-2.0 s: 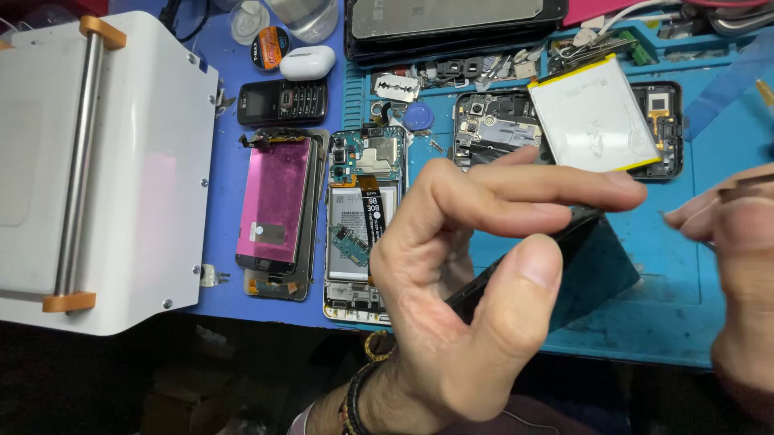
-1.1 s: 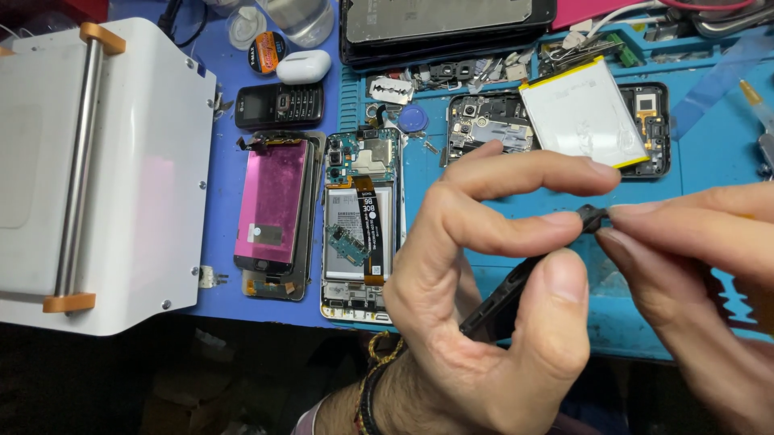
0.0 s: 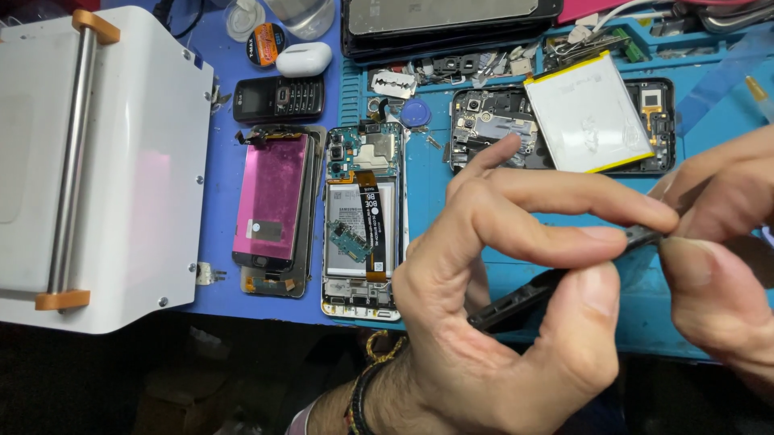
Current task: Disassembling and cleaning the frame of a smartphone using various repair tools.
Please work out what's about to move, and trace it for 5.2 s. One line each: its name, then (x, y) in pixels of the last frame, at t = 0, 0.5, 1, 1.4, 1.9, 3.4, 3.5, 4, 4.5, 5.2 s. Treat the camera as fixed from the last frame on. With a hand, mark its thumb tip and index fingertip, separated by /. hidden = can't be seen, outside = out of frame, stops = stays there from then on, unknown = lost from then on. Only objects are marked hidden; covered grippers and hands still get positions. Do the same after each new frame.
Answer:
black smartphone screen and frame: (556, 282) (558, 284) (519, 247) (518, 242) (542, 254) (546, 277) (546, 273) (554, 276) (559, 295) (572, 290)
thin blade with orange tape: (677, 237) (699, 255) hidden hidden hidden (661, 240) (665, 239) (662, 240) (685, 253) (693, 259)
left hand: (599, 285)/(588, 257) (599, 277)/(588, 260) (484, 235)/(466, 208) (471, 218)/(463, 196) (529, 243)/(511, 214) (577, 274)/(561, 253) (575, 268)/(563, 248) (594, 273)/(581, 252) (597, 279)/(578, 276) (628, 296)/(601, 269)
right hand: (668, 247)/(694, 280) (682, 245)/(723, 304) (677, 277)/(681, 293) (654, 273)/(676, 263) (648, 226)/(625, 206) (656, 239)/(649, 224) (656, 239)/(647, 223) (664, 251)/(664, 227) (682, 262)/(660, 247) (660, 281)/(687, 235)

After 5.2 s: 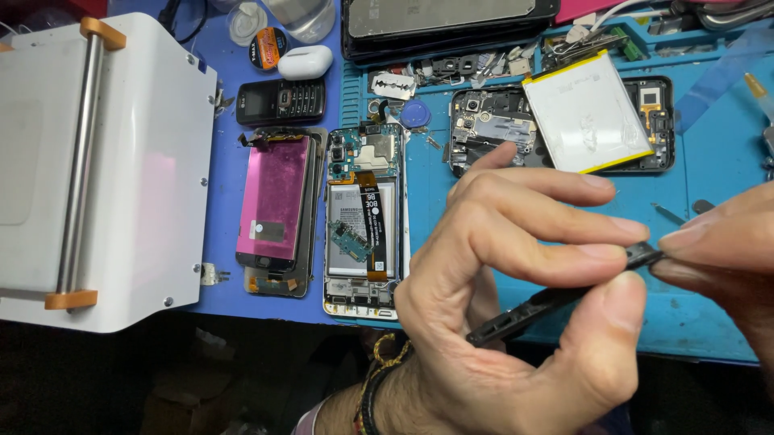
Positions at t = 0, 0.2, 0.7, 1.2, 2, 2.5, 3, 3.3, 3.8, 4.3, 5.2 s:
black smartphone screen and frame: (560, 296) (563, 298) (567, 308) (577, 325) (571, 322) (548, 287) (562, 296) (555, 280) (542, 270) (541, 269) (490, 235)
thin blade with orange tape: (689, 262) (692, 262) (699, 272) (716, 292) (700, 291) (685, 249) (697, 270) hidden hidden hidden (616, 197)
left hand: (616, 302)/(587, 276) (618, 300)/(592, 280) (624, 308)/(589, 295) (646, 326)/(600, 313) (643, 336)/(600, 321) (598, 296)/(581, 262) (607, 299)/(593, 273) (570, 267)/(556, 246) (569, 260)/(551, 233) (576, 264)/(558, 238) (462, 235)/(450, 204)
right hand: (657, 284)/(682, 239) (672, 272)/(676, 251) (669, 286)/(685, 255) (753, 324)/(718, 320) (692, 309)/(728, 296) (650, 257)/(669, 241) (665, 282)/(684, 256) (751, 204)/(717, 214) (654, 262)/(651, 213) (639, 265)/(641, 228) (609, 211)/(600, 178)

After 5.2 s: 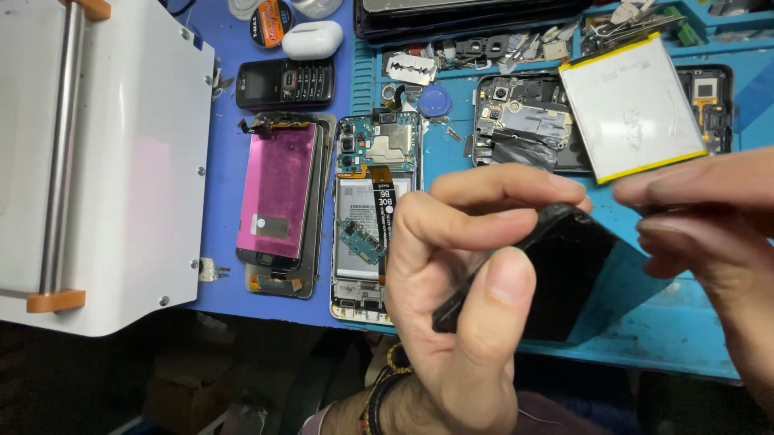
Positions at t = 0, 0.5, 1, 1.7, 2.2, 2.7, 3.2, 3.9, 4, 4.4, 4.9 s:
black smartphone screen and frame: (559, 275) (528, 266) (543, 281) (553, 296) (563, 305) (569, 308) (571, 304) (586, 300) (587, 296) (595, 311) (586, 305)
thin blade with orange tape: (671, 210) (658, 208) (667, 213) (677, 216) (695, 216) (702, 224) (701, 224) (703, 235) (698, 230) (714, 242) (703, 235)
left hand: (520, 272)/(507, 232) (541, 266)/(525, 230) (566, 285)/(547, 246) (579, 298)/(558, 262) (596, 306)/(576, 271) (607, 313)/(585, 275) (611, 301)/(588, 272) (601, 295)/(589, 263) (602, 290)/(587, 256) (640, 314)/(623, 280) (633, 306)/(613, 272)
right hand: (661, 226)/(653, 187) (659, 228)/(642, 200) (661, 234)/(650, 208) (671, 239)/(662, 218) (677, 228)/(666, 225) (691, 245)/(675, 222) (680, 242)/(678, 222) (695, 216)/(682, 232) (671, 237)/(670, 221) (685, 247)/(702, 226) (671, 243)/(683, 255)

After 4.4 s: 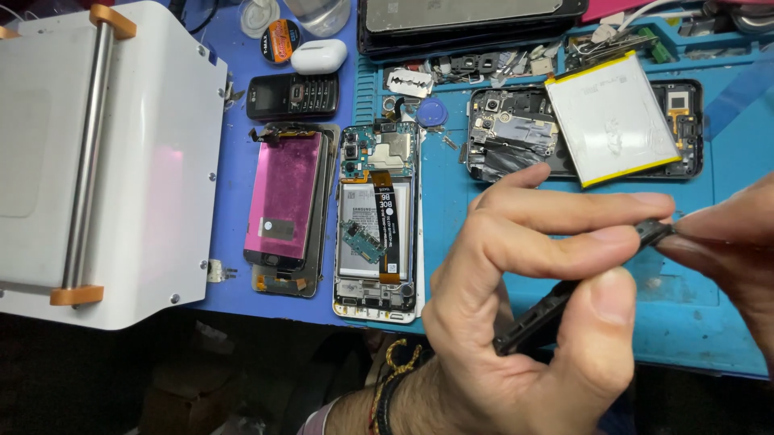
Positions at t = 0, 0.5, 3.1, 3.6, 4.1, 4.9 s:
black smartphone screen and frame: (574, 288) (567, 283) (550, 212) (578, 228) (615, 250) (651, 288)
thin blade with orange tape: (701, 238) (689, 231) (645, 219) (655, 214) (670, 205) (687, 222)
left hand: (614, 290)/(597, 258) (608, 283)/(588, 251) (481, 205)/(492, 164) (537, 229)/(539, 173) (643, 282)/(620, 214) (677, 314)/(651, 252)
right hand: (675, 244)/(690, 223) (660, 239)/(671, 250) (659, 222)/(657, 198) unknown

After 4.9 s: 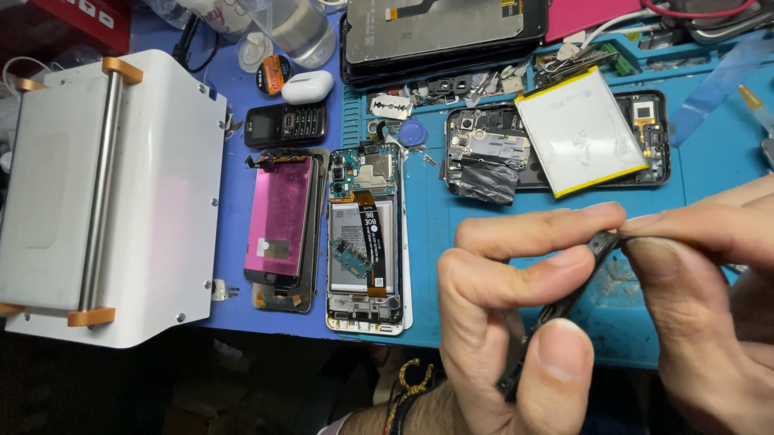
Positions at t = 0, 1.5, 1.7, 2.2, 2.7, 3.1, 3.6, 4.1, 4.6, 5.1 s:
black smartphone screen and frame: (559, 308) (485, 289) (480, 295) (484, 299) (483, 297) (490, 303) (489, 300) (484, 290) stops
thin blade with orange tape: (641, 237) (724, 318) (679, 327) (648, 327) (650, 337) (671, 343) (661, 345) (650, 335) (643, 336) (630, 340)
left hand: (575, 331)/(562, 275) (367, 284)/(387, 247) (358, 292)/(374, 258) (363, 302)/(381, 280) (367, 299)/(385, 282) (368, 301)/(386, 291) (376, 305)/(392, 298) (375, 293)/(394, 282) (377, 298)/(397, 277) (384, 298)/(404, 276)
right hand: (641, 249)/(640, 230) (726, 336)/(715, 313) (672, 347)/(669, 306) (669, 337)/(651, 311) (674, 353)/(650, 318) (684, 349)/(659, 326) (670, 367)/(647, 328) (662, 349)/(644, 313) (652, 351)/(639, 318) (641, 360)/(621, 323)

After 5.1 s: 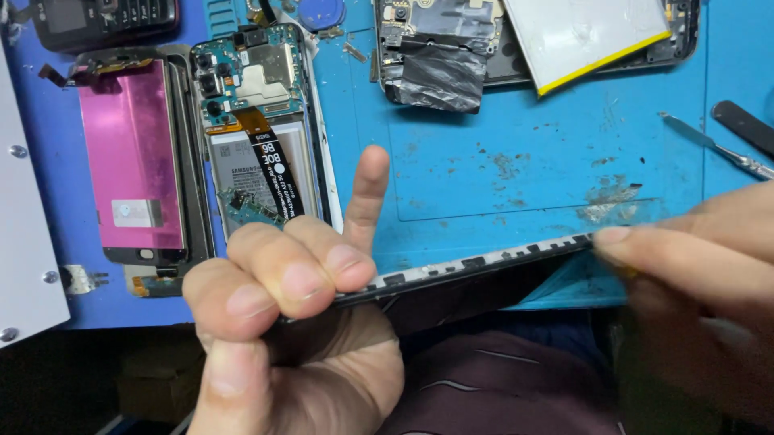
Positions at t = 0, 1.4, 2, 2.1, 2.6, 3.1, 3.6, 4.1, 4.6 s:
black smartphone screen and frame: (447, 284) (444, 283) (470, 270) (475, 267) (682, 237) (583, 238) (611, 233) (603, 241) (631, 271)
thin blade with orange tape: (620, 265) (592, 264) (668, 228) (734, 222) (763, 261) outside outside outside outside
left hand: (242, 342)/(261, 313) (256, 318)/(281, 328) (242, 306)/(264, 302) (245, 309)/(269, 293) (504, 243)/(525, 197) outside outside outside outside
right hand: (631, 287)/(612, 246) (618, 254)/(612, 231) (672, 234)/(674, 212) (754, 225)/(740, 206) outside outside outside outside outside

